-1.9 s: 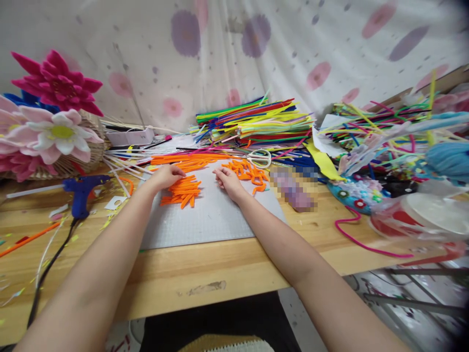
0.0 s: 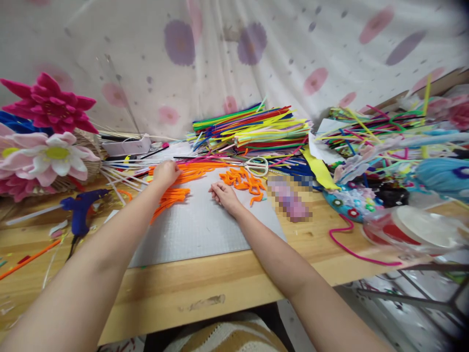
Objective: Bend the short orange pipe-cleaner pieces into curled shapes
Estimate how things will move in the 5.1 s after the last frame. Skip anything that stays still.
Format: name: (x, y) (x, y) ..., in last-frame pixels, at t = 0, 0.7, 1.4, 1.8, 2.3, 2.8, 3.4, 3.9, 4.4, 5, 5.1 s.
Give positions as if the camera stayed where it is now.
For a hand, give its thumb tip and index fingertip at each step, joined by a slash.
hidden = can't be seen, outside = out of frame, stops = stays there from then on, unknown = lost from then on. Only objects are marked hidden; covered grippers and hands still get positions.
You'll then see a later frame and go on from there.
long orange pipe cleaner: hidden hidden hidden (192, 161) (189, 179) (187, 188) (194, 209) (195, 209) stops
left hand: (181, 171)/(178, 172) (177, 171)/(176, 171) (177, 165)/(178, 166) (170, 161)/(175, 160) (176, 188)/(179, 185) (185, 194)/(191, 196) (196, 199)/(201, 199) (201, 199)/(203, 201) (202, 201)/(205, 202) (204, 208)/(207, 210) (204, 209)/(206, 211)
right hand: (211, 184)/(210, 192) (208, 188)/(208, 194) (208, 188)/(208, 194) (211, 179)/(211, 169) (205, 180)/(206, 173) (188, 183)/(195, 187) (196, 188)/(197, 191) (197, 188)/(199, 192) (197, 191)/(202, 195) (202, 184)/(207, 187) (203, 183)/(207, 186)

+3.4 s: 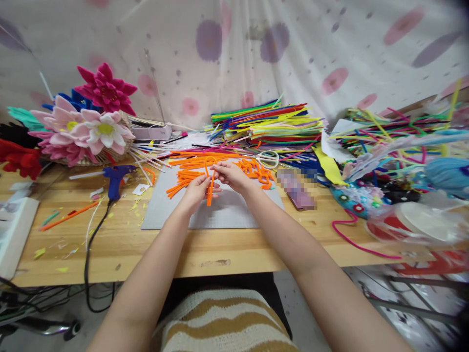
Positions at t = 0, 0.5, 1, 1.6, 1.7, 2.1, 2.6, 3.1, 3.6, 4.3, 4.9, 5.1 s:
long orange pipe cleaner: (210, 186) (210, 186) (211, 187) (213, 186) (213, 186) (214, 187) (214, 189) (190, 190) (171, 172) (170, 177) (185, 180) (186, 179)
short orange pipe-cleaner piece: hidden hidden hidden hidden hidden hidden hidden hidden hidden (191, 176) (204, 183) (205, 182)
left hand: (212, 178)/(216, 179) (216, 178)/(217, 181) (217, 180)/(219, 181) (218, 187)/(220, 189) (218, 188)/(220, 189) (214, 189)/(219, 187) (216, 191)/(221, 189) (182, 183)/(193, 186) (188, 171)/(185, 173) (186, 180)/(180, 175) (196, 182)/(192, 178) (197, 182)/(196, 180)
right hand: (213, 167)/(213, 171) (214, 168)/(215, 172) (214, 170)/(217, 175) (217, 166)/(222, 170) (219, 165)/(221, 169) (220, 165)/(217, 167) (219, 167)/(220, 168) (212, 186)/(213, 189) (200, 179)/(203, 181) (195, 180)/(200, 179) (212, 181)/(214, 179) (211, 181)/(213, 179)

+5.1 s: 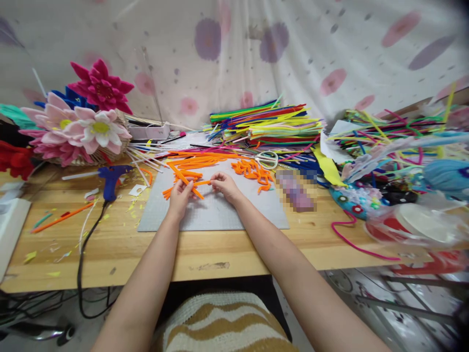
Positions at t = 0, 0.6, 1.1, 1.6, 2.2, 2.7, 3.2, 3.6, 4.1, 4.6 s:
long orange pipe cleaner: (184, 180) (188, 182) (192, 179) (200, 177) (200, 175) (202, 174) (204, 171) (194, 168) (194, 164) (192, 169)
short orange pipe-cleaner piece: (203, 183) (209, 182) (211, 182) (211, 183) (209, 185) (206, 185) (210, 184) (206, 179) (207, 176) (208, 174)
left hand: (195, 183)/(194, 180) (201, 186)/(197, 181) (203, 181)/(199, 172) (208, 180)/(206, 173) (208, 174)/(205, 172) (198, 165)/(198, 165) (207, 177)/(206, 170) (206, 170)/(201, 172) (203, 165)/(199, 169) (205, 163)/(201, 169)
right hand: (210, 182)/(212, 180) (212, 183)/(210, 174) (214, 182)/(211, 174) (213, 183)/(212, 171) (211, 187)/(204, 172) (209, 186)/(201, 181) (211, 183)/(208, 180) (209, 180)/(211, 181) (211, 177)/(209, 182) (215, 174)/(212, 179)

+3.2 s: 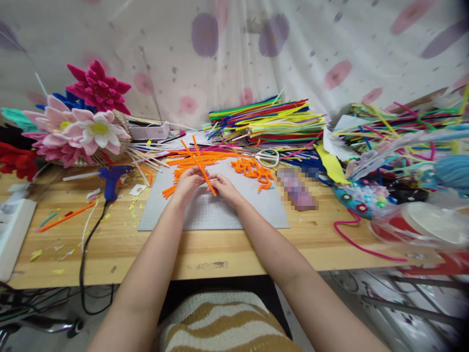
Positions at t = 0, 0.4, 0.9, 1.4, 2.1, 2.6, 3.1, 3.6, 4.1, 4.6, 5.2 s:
long orange pipe cleaner: (203, 170) (193, 167) (193, 163) (190, 169) (187, 169) (185, 167) (175, 166) (170, 169) (183, 162) (190, 154) (195, 159)
short orange pipe-cleaner piece: (209, 183) (205, 179) (206, 175) (207, 173) (204, 177) (205, 176) (202, 174) (204, 177) (199, 174) hidden hidden
left hand: (205, 176)/(205, 170) (204, 169)/(200, 171) (201, 164)/(197, 168) (203, 162)/(199, 168) (197, 165)/(198, 169) (194, 162)/(195, 167) (189, 162)/(192, 162) (193, 170)/(190, 165) (180, 151)/(189, 155) (190, 139)/(191, 133) unknown
right hand: (210, 182)/(207, 180) (208, 179)/(210, 180) (209, 176)/(208, 181) (213, 173)/(211, 178) (211, 177)/(207, 182) (212, 177)/(209, 182) (211, 178)/(206, 179) (213, 177)/(209, 178) (203, 179)/(202, 184) (194, 162)/(192, 172) (199, 170)/(199, 180)

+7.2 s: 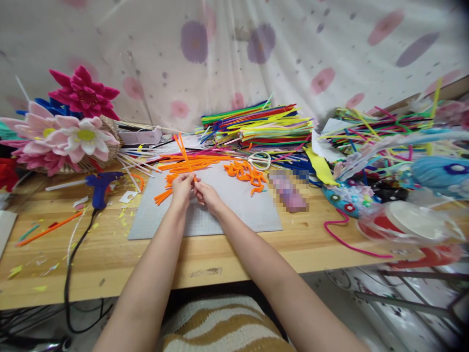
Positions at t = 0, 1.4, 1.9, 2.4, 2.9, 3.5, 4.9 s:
long orange pipe cleaner: (188, 163) (210, 159) (209, 158) (204, 175) (203, 168) (206, 165) (168, 163)
left hand: (196, 173)/(195, 175) (204, 184)/(205, 184) (205, 184)/(211, 186) (206, 184)/(204, 186) (204, 184)/(202, 192) (205, 188)/(204, 191) (170, 177)/(172, 181)
right hand: (193, 180)/(197, 192) (206, 157)/(204, 162) (204, 160)/(203, 164) (196, 173)/(201, 175) (194, 178)/(197, 175) (196, 172)/(204, 171) (191, 173)/(190, 171)

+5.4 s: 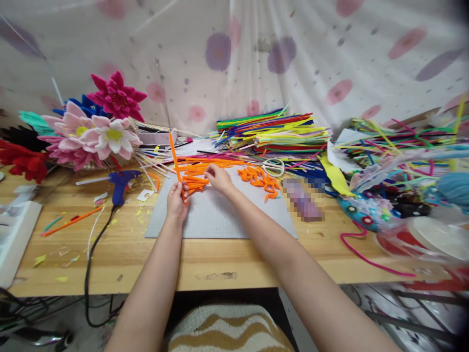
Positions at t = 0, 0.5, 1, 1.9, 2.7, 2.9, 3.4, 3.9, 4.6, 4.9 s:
long orange pipe cleaner: (176, 163) (190, 171) (199, 172) (197, 172) (210, 175) (206, 175) (209, 175) (212, 178) (213, 177) (209, 172)
short orange pipe-cleaner piece: (200, 178) (205, 181) (205, 185) (207, 185) (214, 185) (214, 186) (215, 184) (220, 186) (219, 199) (223, 177)
left hand: (184, 180)/(185, 184) (193, 183)/(191, 187) (203, 186)/(200, 190) (203, 187)/(202, 189) (209, 189)/(212, 189) (211, 191)/(214, 192) (212, 193)/(212, 198) (218, 200)/(215, 206) (215, 195)/(213, 187) (213, 194)/(209, 187)
right hand: (205, 174)/(205, 175) (211, 180)/(213, 178) (208, 184)/(208, 176) (210, 182)/(210, 175) (216, 180)/(212, 175) (216, 182)/(209, 178) (220, 179)/(215, 174) (223, 182)/(220, 177) (217, 192)/(214, 190) (227, 174)/(226, 170)

